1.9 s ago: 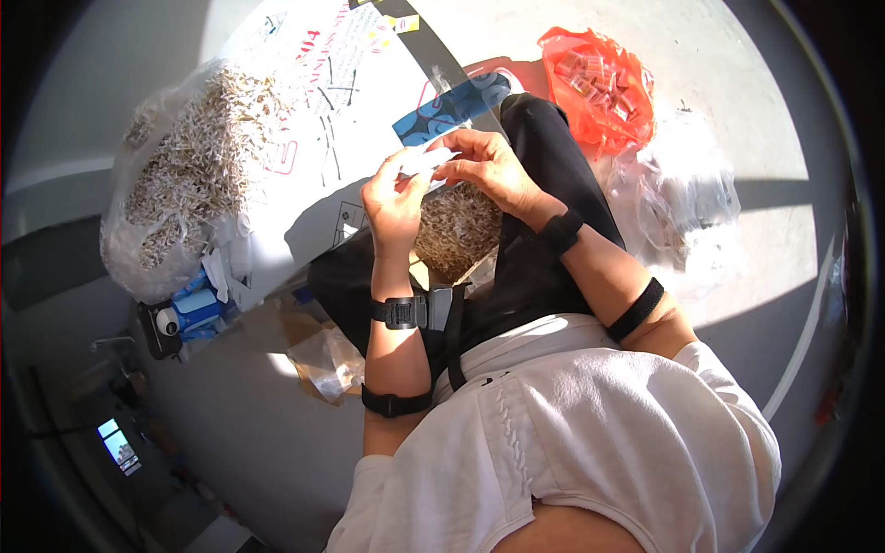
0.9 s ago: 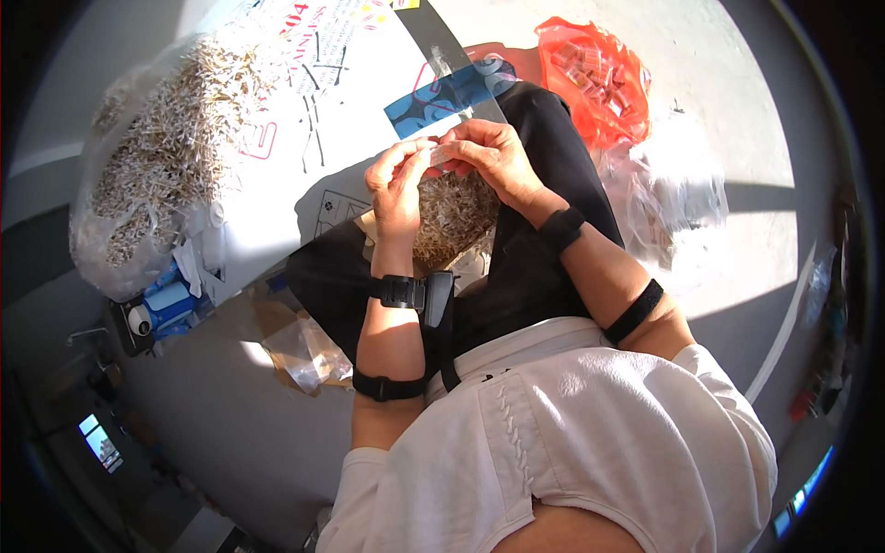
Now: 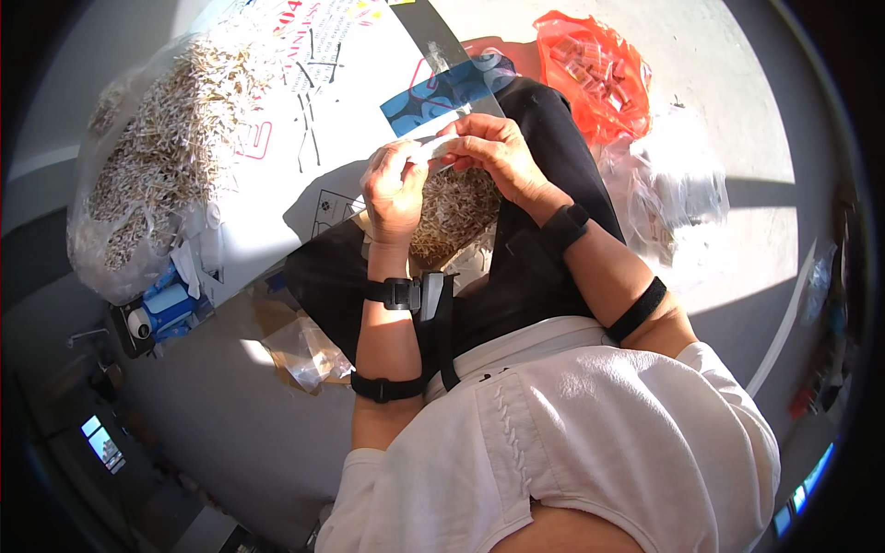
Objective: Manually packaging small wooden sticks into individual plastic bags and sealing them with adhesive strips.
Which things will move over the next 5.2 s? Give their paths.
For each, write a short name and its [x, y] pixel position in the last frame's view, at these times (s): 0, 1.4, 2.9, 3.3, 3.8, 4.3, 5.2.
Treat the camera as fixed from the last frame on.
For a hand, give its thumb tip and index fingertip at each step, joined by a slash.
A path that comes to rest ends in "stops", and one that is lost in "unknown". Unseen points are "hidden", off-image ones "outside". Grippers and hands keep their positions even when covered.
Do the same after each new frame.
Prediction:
small clear bag filled with cotton swabs: [431, 149] [440, 141] [435, 144] [424, 141] [438, 156] [408, 145] [420, 149]
left hand: [420, 160]/[417, 143] [442, 147]/[433, 120] [435, 151]/[432, 130] [437, 148]/[432, 133] [456, 158]/[458, 147] [389, 159]/[380, 142] [388, 149]/[403, 147]
right hand: [456, 141]/[444, 137] [452, 148]/[443, 133] [455, 125]/[441, 132] [467, 118]/[457, 121] [447, 158]/[434, 141] [443, 155]/[434, 132] [452, 131]/[454, 140]

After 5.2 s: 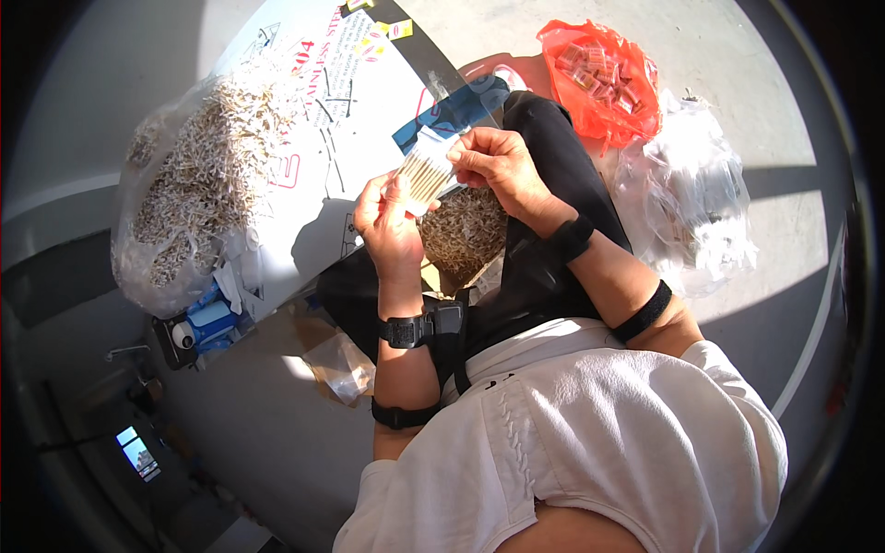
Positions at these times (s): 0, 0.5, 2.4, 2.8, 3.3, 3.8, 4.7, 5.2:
small clear bag filled with cotton swabs: [425, 173] [426, 170] [451, 172] [444, 173] [433, 169] [420, 173] [424, 192] [444, 206]
left hand: [395, 175]/[410, 172] [422, 179]/[394, 165] [429, 186]/[415, 170] [419, 186]/[402, 168] [404, 175]/[383, 154] [415, 177]/[415, 172] [418, 183]/[418, 183] [437, 192]/[436, 192]
right hand: [451, 154]/[455, 162] [446, 150]/[437, 141] [457, 134]/[463, 149] [445, 165]/[446, 155] [450, 164]/[434, 162] [452, 161]/[431, 163] [438, 201]/[435, 196] [441, 166]/[442, 169]

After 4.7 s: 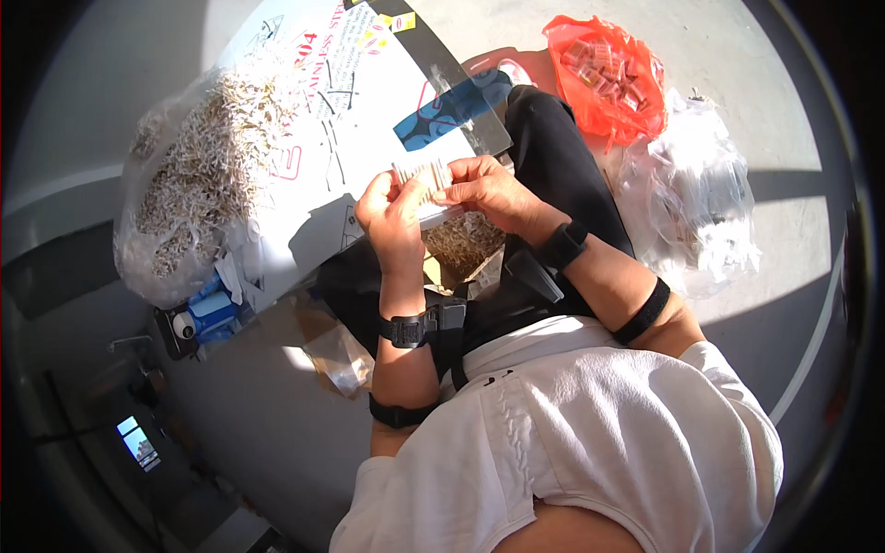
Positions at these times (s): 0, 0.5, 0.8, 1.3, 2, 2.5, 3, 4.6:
small clear bag filled with cotton swabs: [423, 185] [443, 199] [441, 194] [441, 193] [435, 194] [438, 188] [437, 180] [428, 174]
left hand: [417, 176]/[418, 176] [436, 185]/[435, 186] [435, 183]/[433, 181] [439, 184]/[434, 179] [433, 183]/[427, 179] [436, 185]/[426, 173] [439, 190]/[427, 173] [433, 192]/[420, 167]
right hand: [438, 194]/[434, 190] [441, 159]/[442, 163] [461, 139]/[461, 155] [450, 169]/[452, 175] [450, 177]/[442, 168] [447, 173]/[440, 166] [445, 174]/[441, 162] [449, 155]/[432, 136]

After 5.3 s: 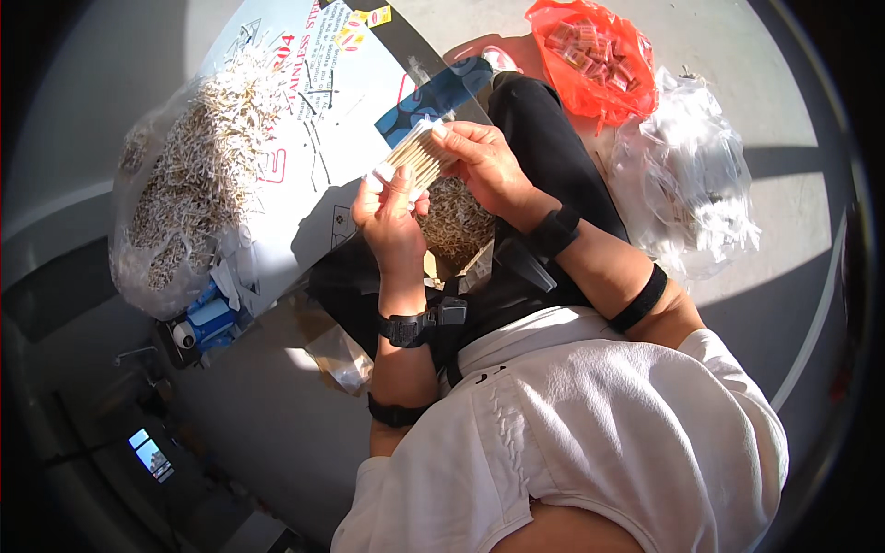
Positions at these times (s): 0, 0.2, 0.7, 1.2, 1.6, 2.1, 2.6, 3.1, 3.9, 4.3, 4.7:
small clear bag filled with cotton swabs: [413, 162] [412, 161] [411, 162] [400, 171] [402, 165] [409, 159] [409, 170] [411, 170] [409, 163] [513, 61] [597, 65]
left hand: [402, 163]/[409, 164] [394, 167]/[404, 165] [393, 168]/[404, 166] [382, 187]/[381, 159] [380, 180]/[383, 161] [401, 176]/[396, 166] [370, 182]/[363, 156] [394, 171]/[398, 166] [384, 173]/[390, 172] [381, 173]/[391, 167] [401, 171]/[411, 169]
right hand: [440, 130]/[426, 139] [452, 116]/[425, 137] [453, 112]/[424, 136] [441, 148]/[406, 153] [444, 135]/[411, 144] [439, 140]/[431, 146] [431, 155]/[419, 146] [431, 171]/[415, 146] [433, 174]/[416, 152] [530, 67]/[525, 65] [590, 70]/[584, 69]

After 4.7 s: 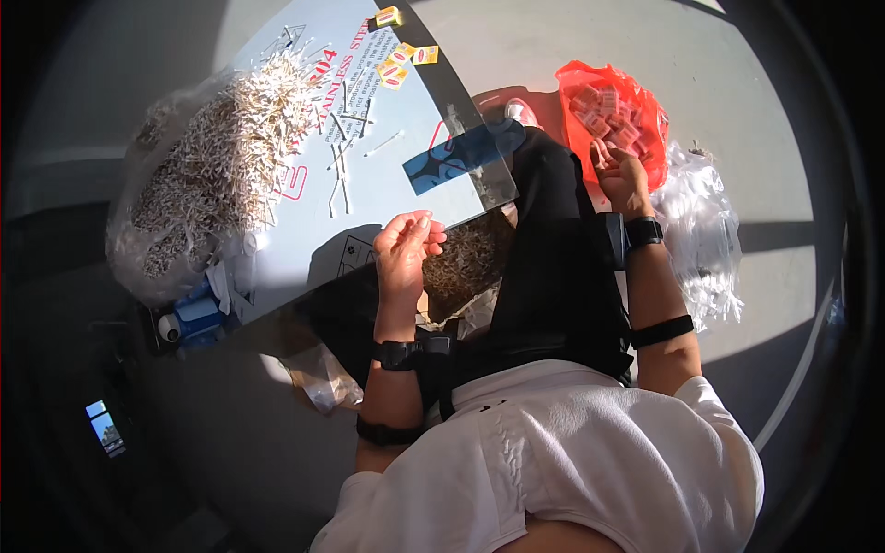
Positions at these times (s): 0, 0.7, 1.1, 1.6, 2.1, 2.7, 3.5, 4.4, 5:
empty clear zip bag: hidden hidden [241, 241] [243, 246] [262, 265] [271, 267] [443, 253] [478, 240] [485, 195]
left hand: [423, 217]/[432, 216] [271, 287]/[275, 290] [266, 230]/[265, 236] [254, 238]/[256, 241] [260, 270]/[255, 276] [284, 282]/[279, 287] [421, 259]/[418, 266] [475, 243]/[470, 245] [474, 199]/[481, 179]
right hand: [611, 143]/[605, 141] [465, 210]/[462, 208] [474, 205]/[471, 204] [471, 204]/[470, 204] [469, 207]/[469, 209] [408, 260]/[381, 223] [458, 243]/[463, 232] [482, 229]/[481, 234] [492, 233]/[499, 244]

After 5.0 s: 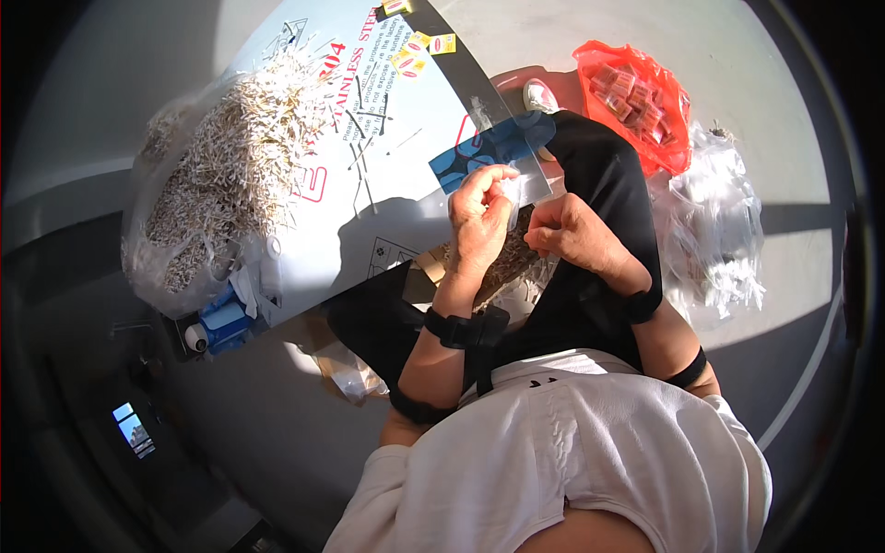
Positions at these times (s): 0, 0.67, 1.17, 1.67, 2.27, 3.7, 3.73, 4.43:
empty clear zip bag: [517, 195] [575, 107] [570, 115] [572, 113] [547, 124] [531, 135] stops
wooden cotton swab: [371, 196] [371, 196] [371, 196] [371, 196] [371, 196] [371, 196] [371, 196] [399, 249]
wooden cotton swab: [402, 142] [402, 142] [402, 142] [402, 142] [402, 142] [402, 142] [402, 142] [407, 168]
left hand: [505, 197]/[511, 177] [541, 100]/[548, 92] [539, 106]/[544, 95] [541, 105]/[545, 97] [512, 118]/[507, 116] [390, 215]/[357, 208] [391, 211]/[357, 203] [401, 261]/[396, 263]
right hand: [525, 233]/[532, 243] [560, 125]/[560, 132] [555, 127]/[555, 135] [557, 127]/[556, 135] [524, 150]/[532, 164] [466, 193]/[469, 182] [460, 189]/[463, 176] [439, 164]/[435, 159]

